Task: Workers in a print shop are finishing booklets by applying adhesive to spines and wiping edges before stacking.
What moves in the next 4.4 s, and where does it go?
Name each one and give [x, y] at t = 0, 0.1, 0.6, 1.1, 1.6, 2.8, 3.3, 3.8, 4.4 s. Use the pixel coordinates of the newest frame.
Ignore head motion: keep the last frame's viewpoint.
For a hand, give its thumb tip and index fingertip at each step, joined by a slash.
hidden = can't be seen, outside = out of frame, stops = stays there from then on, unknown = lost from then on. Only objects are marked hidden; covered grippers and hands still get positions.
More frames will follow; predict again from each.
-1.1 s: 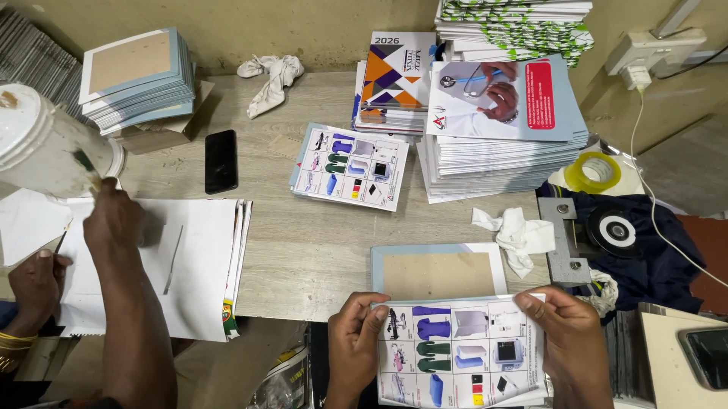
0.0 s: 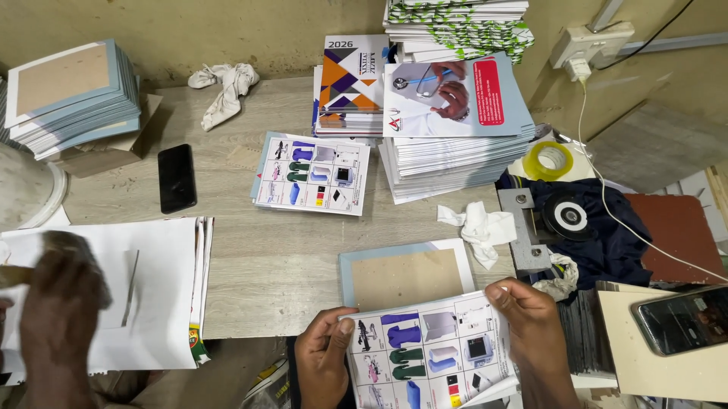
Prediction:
printed sheet with medical product pictures: [430, 354] [431, 354] [432, 353] [433, 347] [416, 272] [419, 287] [422, 278] [416, 287] [404, 291]
white wiping cloth: [482, 231] [482, 231] [482, 231] [482, 231] [482, 231] [469, 211] [424, 262] [372, 319] [403, 318]
left hand: [349, 320]/[360, 316] [350, 321]/[360, 316] [354, 321]/[364, 316] [354, 303]/[370, 315] [453, 285]/[438, 240] [460, 357]/[458, 301] [198, 285]/[205, 289] [379, 251]/[363, 248] [362, 246]/[358, 257]
right hand: [490, 286]/[491, 308] [491, 285]/[490, 307] [493, 283]/[491, 305] [494, 270]/[483, 282] [450, 311]/[453, 272] [464, 214]/[476, 214] [330, 333]/[341, 332] [377, 327]/[386, 328] [404, 303]/[406, 307]

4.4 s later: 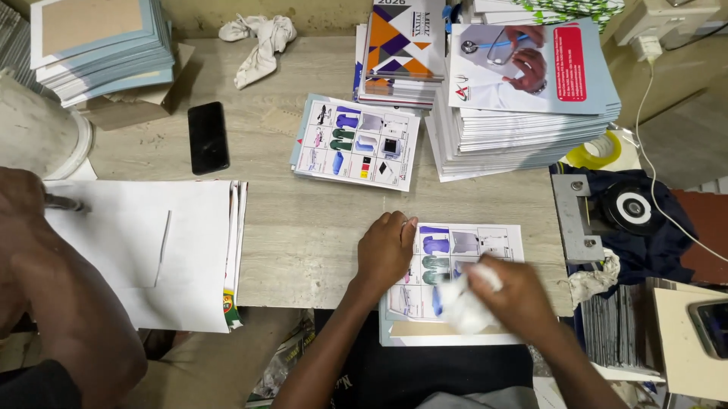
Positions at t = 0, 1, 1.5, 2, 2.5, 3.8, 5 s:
printed sheet with medical product pictures: [455, 273] [457, 273] [457, 274] [449, 326] [445, 333] [443, 329] [451, 300]
white wiping cloth: [466, 301] [404, 336] [612, 338] [527, 291] [420, 239] [468, 276] [488, 275]
left hand: [412, 223]/[405, 234] [410, 224]/[403, 238] [412, 227]/[408, 245] [498, 396]/[487, 307] [486, 365]/[499, 337] [491, 374]/[495, 331] [393, 243]/[405, 244]
right hand: [459, 285]/[459, 289] [399, 315]/[412, 323] [610, 323]/[615, 349] [508, 312]/[524, 319] [398, 264]/[428, 272] [483, 274]/[483, 270] [438, 292]/[447, 297]

